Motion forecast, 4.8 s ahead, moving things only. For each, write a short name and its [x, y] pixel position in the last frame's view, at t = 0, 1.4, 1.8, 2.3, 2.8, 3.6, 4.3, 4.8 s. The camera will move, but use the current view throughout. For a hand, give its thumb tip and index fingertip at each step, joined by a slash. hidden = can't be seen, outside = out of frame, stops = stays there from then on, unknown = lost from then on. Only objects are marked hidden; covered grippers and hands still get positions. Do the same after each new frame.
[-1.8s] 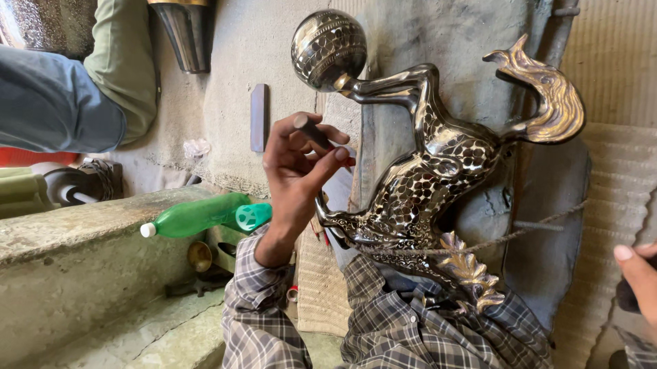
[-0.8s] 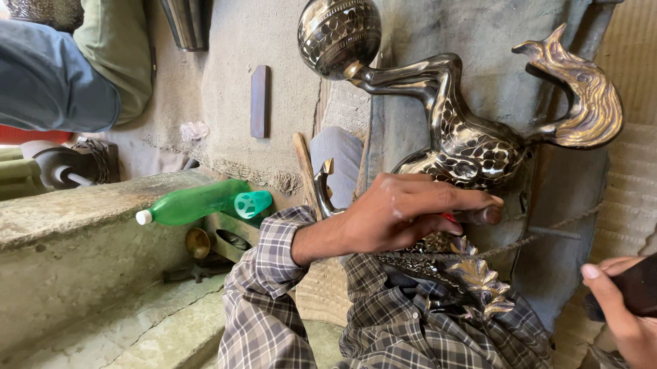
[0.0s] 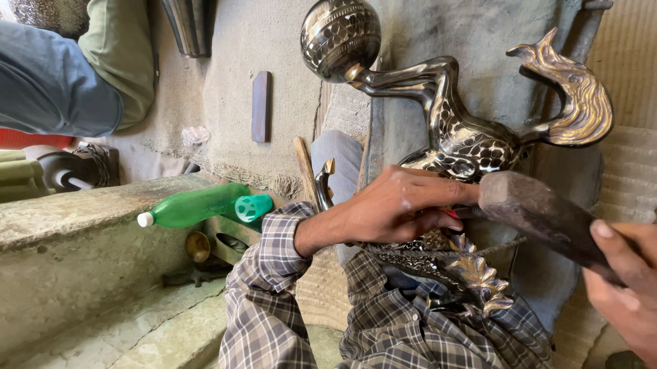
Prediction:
dark wooden striking block: [554, 223] [580, 209] [563, 208] [596, 178] [648, 149] [553, 178] [539, 188] [581, 161]
small engraving chisel with red band: [464, 213] [480, 210] [464, 207] [447, 195] [445, 196] [449, 199] [445, 201] [446, 189]
left hand: [454, 223]/[490, 196] [453, 218]/[493, 194] [447, 211]/[484, 185] [439, 211]/[454, 177] [439, 217]/[450, 181] [439, 214]/[451, 186] [441, 212]/[457, 189] [444, 212]/[453, 175]
right hand: [595, 235]/[576, 247] [600, 254]/[620, 218] [599, 253]/[615, 205] [583, 267]/[604, 202] [592, 237]/[597, 190] [591, 234]/[584, 165] [597, 229]/[589, 154] [607, 226]/[603, 169]

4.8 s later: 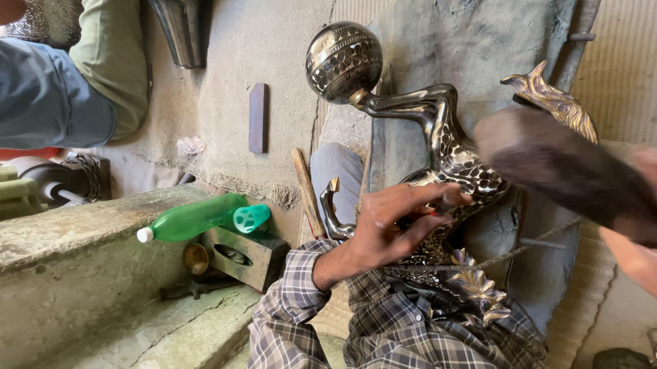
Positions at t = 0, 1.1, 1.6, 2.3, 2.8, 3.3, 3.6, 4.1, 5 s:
dark wooden striking block: [567, 172] [483, 181] [497, 184] [499, 190] [510, 188] [544, 160] [508, 182] [600, 264] [509, 193]
small engraving chisel with red band: [443, 203] [426, 208] [433, 205] [433, 209] [434, 206] [433, 192] [433, 201] [437, 211] [440, 209]
left hand: [441, 224]/[450, 190] [432, 218]/[435, 192] [431, 218]/[438, 192] [435, 220]/[437, 195] [441, 218]/[446, 191] [429, 211]/[436, 178] [436, 210]/[442, 177] [428, 223]/[448, 193] [433, 220]/[455, 191]
right hand: [592, 233]/[587, 181] [595, 188]/[521, 166] [564, 210]/[538, 141] [581, 209]/[553, 152] [590, 209]/[549, 154] [613, 208]/[600, 158] [590, 208]/[570, 160] [550, 254]/[582, 253] [562, 234]/[585, 171]

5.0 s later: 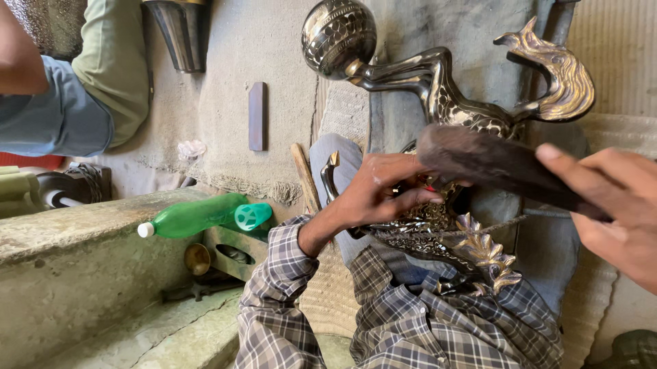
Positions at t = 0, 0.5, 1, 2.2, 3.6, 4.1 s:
dark wooden striking block: [508, 169] [559, 139] [549, 157] [570, 143] [545, 153] [542, 162]
small engraving chisel with red band: [439, 183] [447, 181] [449, 182] [450, 172] [451, 169] [449, 174]
left hand: [434, 196]/[454, 162] [436, 199]/[458, 163] [435, 204]/[454, 171] [441, 191]/[459, 153] [444, 190]/[460, 153] [447, 191]/[461, 153]
right hand: [565, 206]/[582, 138] [577, 209]/[581, 140] [584, 200]/[579, 131] [611, 189]/[623, 161] [582, 195]/[578, 132] [593, 198]/[590, 147]

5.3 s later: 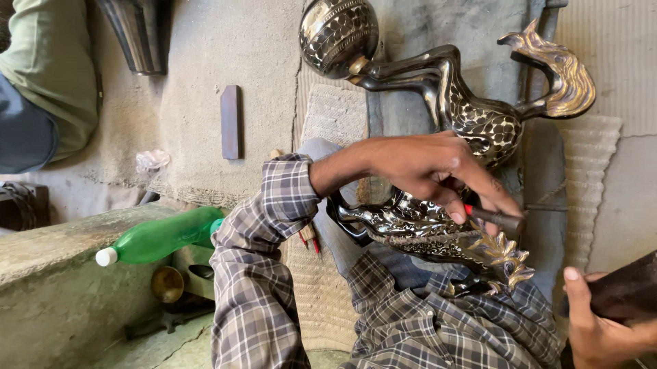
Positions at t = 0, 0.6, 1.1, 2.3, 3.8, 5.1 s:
dark wooden striking block: [624, 292] [561, 237] [628, 255] [553, 242] [586, 280] [576, 253]
right hand: [578, 285]/[601, 287] [586, 269]/[622, 252] [588, 276]/[616, 253] [568, 269]/[572, 254] [546, 270]/[558, 276] [539, 261]/[555, 251]

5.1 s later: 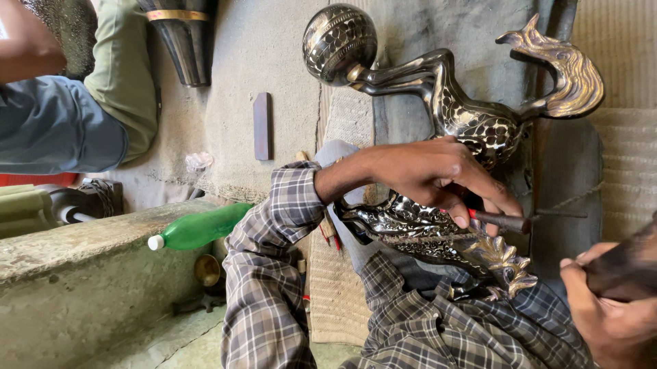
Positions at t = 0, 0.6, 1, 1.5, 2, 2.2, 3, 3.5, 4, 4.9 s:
dark wooden striking block: [626, 266] [625, 257] [580, 241] [627, 250] [630, 267] [622, 248] [518, 159] [465, 171] [451, 161] [471, 169]
small engraving chisel with red band: [499, 220] [498, 220] [497, 220] [498, 222] [480, 171] [403, 185] [408, 197] stops
left hand: [467, 226]/[521, 214] [466, 227]/[516, 214] [465, 221]/[513, 216] [467, 224]/[516, 218] [455, 186]/[489, 167] [418, 195]/[413, 163] [421, 207]/[401, 179] [422, 207]/[401, 181] [420, 209]/[404, 186] [418, 206]/[411, 179]
right hand: [580, 272]/[599, 262] [582, 273]/[602, 249] [584, 262]/[589, 252] [578, 269]/[577, 269] [571, 253]/[596, 257] [562, 245]/[593, 247] [547, 202]/[552, 133] [557, 188]/[479, 145] [541, 182]/[457, 146] [559, 174]/[484, 128]

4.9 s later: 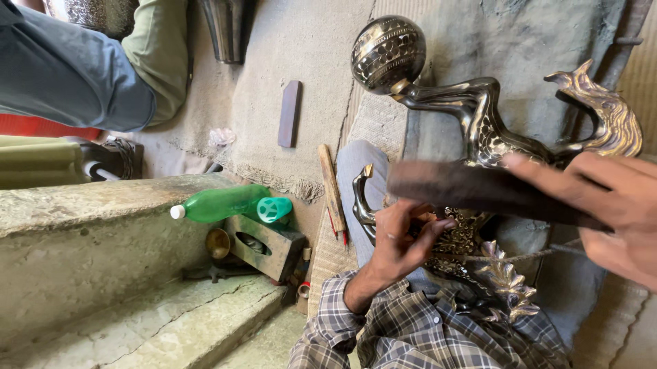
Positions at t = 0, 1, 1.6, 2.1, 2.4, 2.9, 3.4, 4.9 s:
dark wooden striking block: [498, 193] [494, 190] [585, 129] [521, 159] [502, 183] [524, 147] [503, 185] [654, 241]
small engraving chisel with red band: [435, 212] [431, 210] [441, 200] [440, 196] [440, 199] [444, 199] [444, 205] [458, 189]
left hand: [439, 220]/[438, 194] [435, 218]/[433, 194] [440, 218]/[449, 185] [442, 213]/[447, 185] [441, 214]/[449, 181] [446, 217]/[453, 182] [447, 218]/[454, 183] [449, 206]/[468, 174]
right hand: [586, 212]/[520, 157] [584, 225]/[521, 161] [577, 202]/[577, 172] [572, 210]/[536, 165] [578, 212]/[543, 148] [581, 213]/[541, 152] [585, 212]/[548, 151] [615, 199]/[628, 195]

